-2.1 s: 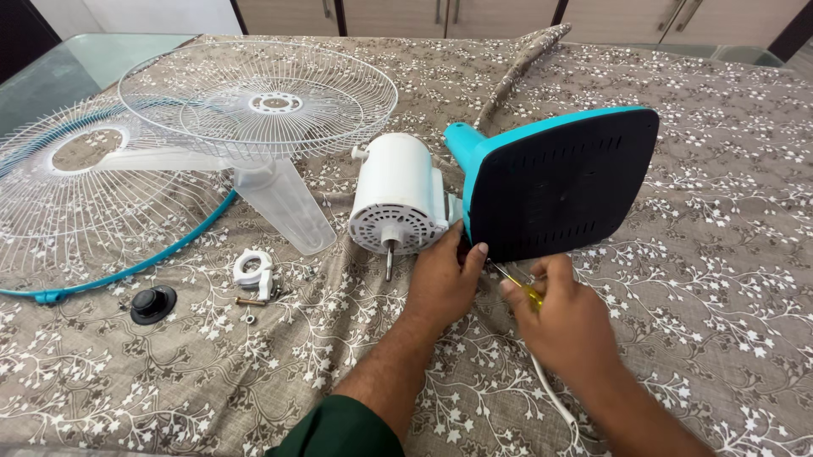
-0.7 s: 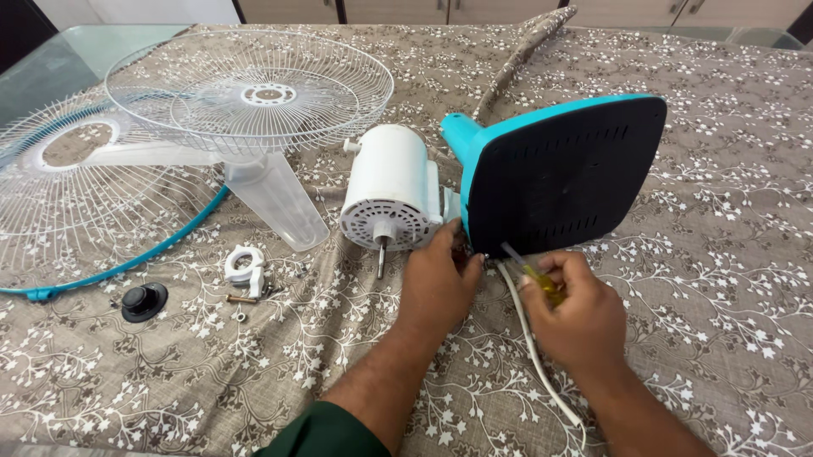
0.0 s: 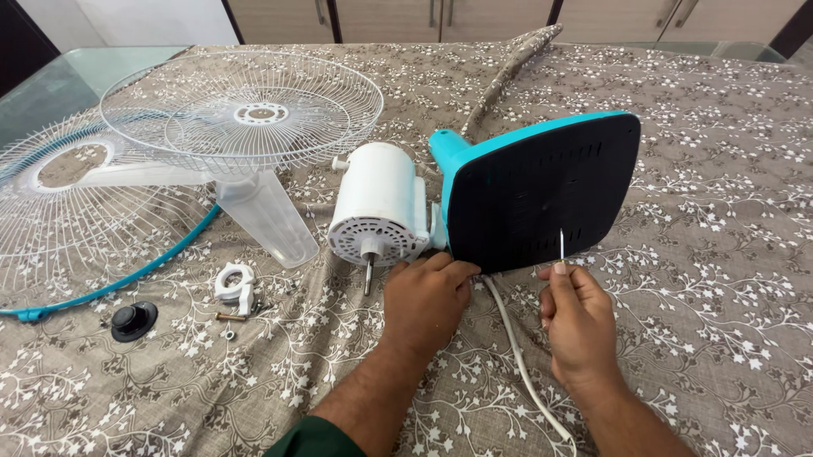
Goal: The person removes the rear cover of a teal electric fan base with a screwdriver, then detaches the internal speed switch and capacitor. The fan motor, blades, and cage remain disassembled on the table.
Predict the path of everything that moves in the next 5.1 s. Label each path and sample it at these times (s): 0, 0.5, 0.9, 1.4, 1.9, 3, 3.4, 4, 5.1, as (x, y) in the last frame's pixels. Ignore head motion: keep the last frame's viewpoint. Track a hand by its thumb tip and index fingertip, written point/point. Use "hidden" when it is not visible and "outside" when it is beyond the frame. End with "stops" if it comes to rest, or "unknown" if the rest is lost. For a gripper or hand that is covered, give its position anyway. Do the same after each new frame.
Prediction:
yellow-handled screwdriver: (561, 258) (559, 259) (557, 259) (559, 259) (556, 259) (523, 300) (427, 347) (449, 347) (634, 221)
left hand: (467, 279)/(472, 271) (474, 279)/(463, 274) (474, 279)/(464, 276) (474, 280)/(468, 272) (474, 281)/(468, 267) (460, 310)/(446, 300) (278, 301)/(266, 296) (259, 294)/(251, 280) (496, 286)/(448, 241)
right hand: (557, 269)/(538, 282) (555, 269)/(536, 283) (555, 272)/(535, 285) (555, 270)/(537, 283) (552, 272)/(534, 285) (494, 329)/(522, 326) (409, 381)/(410, 335) (422, 359)/(433, 352) (569, 233)/(616, 227)

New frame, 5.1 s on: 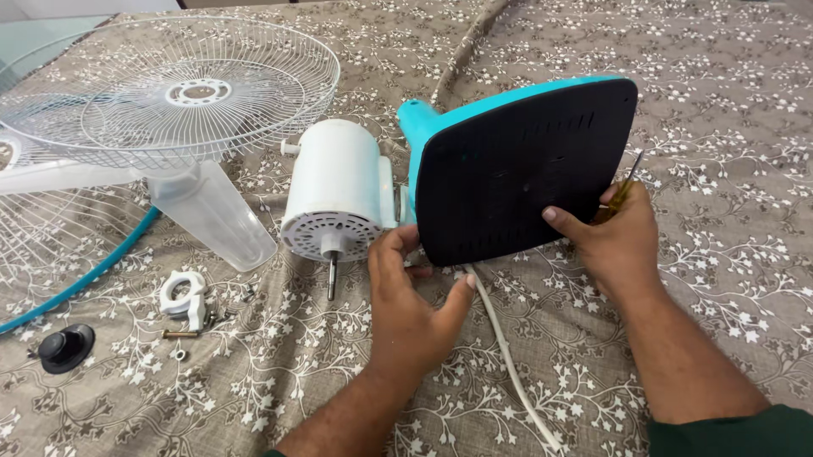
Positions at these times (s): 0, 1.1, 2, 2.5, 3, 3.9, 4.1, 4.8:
yellow-handled screwdriver: (620, 194) (695, 208) (761, 213) (728, 210) (694, 207) (737, 237) (564, 293) (455, 268)
black base cover plate: (525, 174) (585, 226) (751, 202) stops
teal fan base: (438, 128) (438, 128) (438, 128) (549, 177) (539, 188) (534, 194) stops
left hand: (469, 278)/(414, 230) (486, 307)/(484, 281) (438, 266)/(418, 252) (467, 289)/(411, 216) (445, 275)/(424, 245) (476, 299)/(463, 290) (507, 350)/(475, 271) (448, 301)/(447, 251)
right hand: (549, 210)/(600, 202) (683, 182)/(678, 177) (708, 192)/(751, 195) (617, 191)/(614, 189) (663, 184)/(666, 199) (763, 215)/(722, 219) (584, 244)/(555, 265) (515, 229)/(492, 238)

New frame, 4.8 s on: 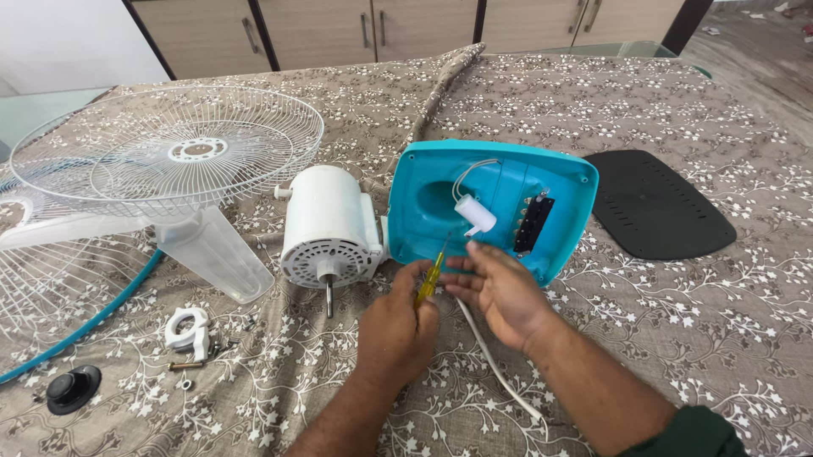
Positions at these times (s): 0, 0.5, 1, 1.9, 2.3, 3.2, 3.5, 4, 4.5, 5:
yellow-handled screwdriver: (432, 275) (446, 272) (447, 274) (455, 260) (445, 263) (458, 267) (455, 282) (455, 270) (455, 279) (454, 264)
left hand: (428, 304)/(423, 262) (435, 306)/(437, 266) (442, 303)/(437, 265) (460, 271)/(440, 273) (438, 256)/(450, 276) (468, 274)/(456, 288) (452, 266)/(467, 282) (456, 272)/(463, 283) (456, 265)/(461, 280) (451, 265)/(458, 276)
right hand: (478, 240)/(461, 250) (501, 218)/(451, 234) (499, 207)/(449, 229) (500, 211)/(455, 225) (498, 210)/(453, 226) (499, 209)/(458, 232) stops

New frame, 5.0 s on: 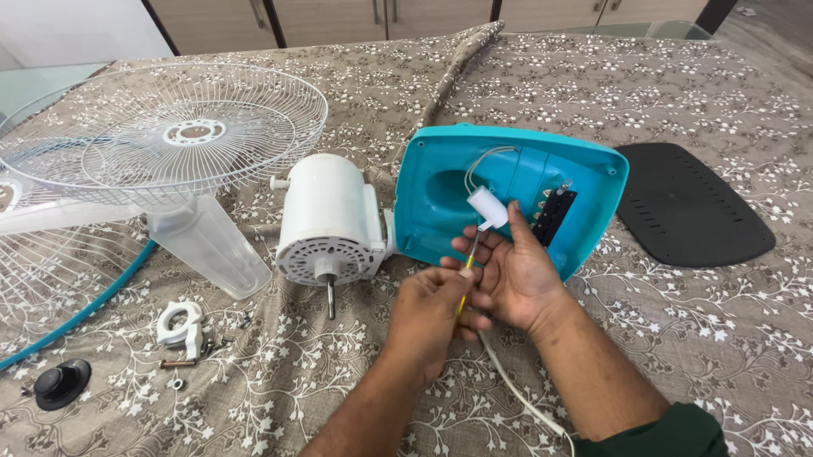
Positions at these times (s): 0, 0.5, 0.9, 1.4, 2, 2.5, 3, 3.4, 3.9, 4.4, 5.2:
yellow-handled screwdriver: (467, 270) (464, 271) (466, 265) (468, 263) (465, 289) (466, 287) (469, 280) (418, 294) (286, 389) (191, 434) (192, 418)
white cylindrical capacitor: (488, 208) (490, 205) (489, 206) (490, 207) (487, 210) (461, 231) (466, 234) (459, 238) (320, 365) (227, 385) (224, 380)
left hand: (464, 272)/(471, 284) (460, 272)/(470, 280) (469, 277)/(471, 281) (465, 271)/(469, 284) (461, 271)/(479, 284) (459, 269)/(477, 276) (474, 279)/(467, 286) (447, 308)/(420, 300) (335, 387)/(314, 342) (240, 408)/(211, 362) (217, 396)/(213, 363)
right hand: (521, 206)/(467, 236) (523, 205)/(469, 233) (523, 205)/(467, 232) (521, 206)/(470, 236) (520, 205)/(469, 238) (497, 217)/(475, 244) (486, 231)/(474, 244) (480, 245)/(470, 263) (346, 384)/(364, 396) (256, 397)/(258, 403) (252, 404)/(255, 407)

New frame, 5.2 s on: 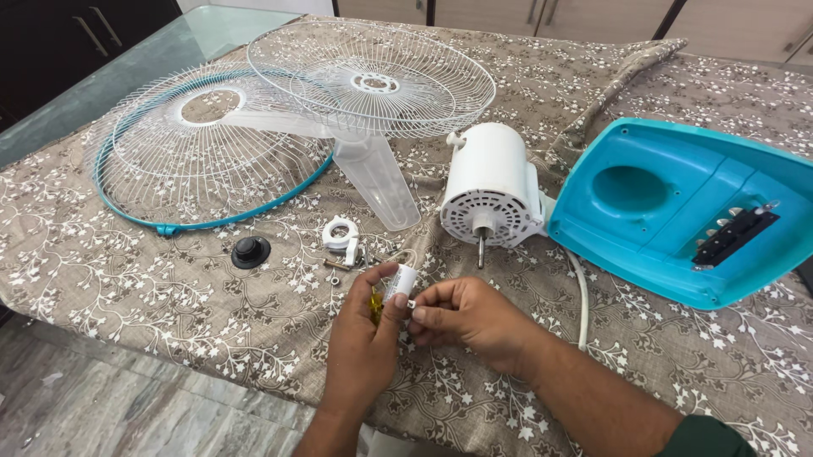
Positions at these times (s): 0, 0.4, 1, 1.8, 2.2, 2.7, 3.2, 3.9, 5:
yellow-handled screwdriver: (376, 305) (372, 308) (382, 311) (385, 307) (382, 303) (368, 309) (410, 304) (636, 307) (680, 308)
left hand: (401, 294)/(395, 269) (408, 301)/(393, 272) (422, 312)/(407, 273) (423, 305)/(408, 276) (418, 302)/(407, 271) (401, 309)/(385, 268) (450, 296)/(424, 263) (640, 332)/(630, 306) (688, 326)/(667, 312)
right hand: (417, 312)/(414, 317) (422, 306)/(416, 315) (439, 313)/(431, 309) (440, 311)/(439, 307) (436, 320)/(439, 316) (448, 325)/(436, 285) (511, 336)/(507, 305) (744, 284)/(784, 282) (720, 266)/(733, 245)

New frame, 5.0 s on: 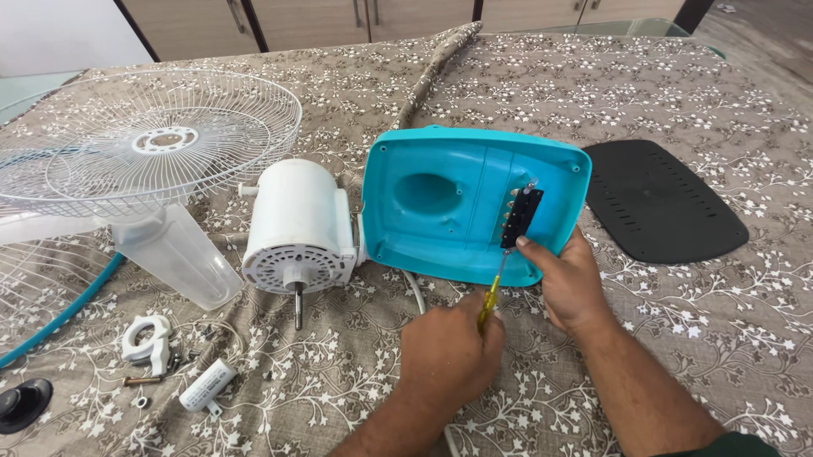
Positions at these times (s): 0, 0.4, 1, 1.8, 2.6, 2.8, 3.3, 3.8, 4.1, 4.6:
yellow-handled screwdriver: (490, 300) (491, 297) (494, 280) (492, 284) (489, 310) (489, 313) (490, 306) stops
left hand: (498, 317)/(484, 306) (499, 313)/(487, 307) (497, 293)/(506, 326) (492, 292)/(493, 318) (483, 286)/(508, 311) (497, 287)/(492, 306) (497, 288)/(493, 305) (502, 291)/(495, 303) (489, 285)/(500, 290) (483, 283)/(491, 289)
right hand: (521, 241)/(528, 216) (518, 241)/(525, 217) (522, 234)/(528, 214) (521, 238)/(522, 222) (524, 237)/(522, 222) (523, 236)/(522, 223) (523, 234)/(521, 221) (523, 234)/(522, 222) (525, 236)/(539, 219) (542, 244)/(545, 273)

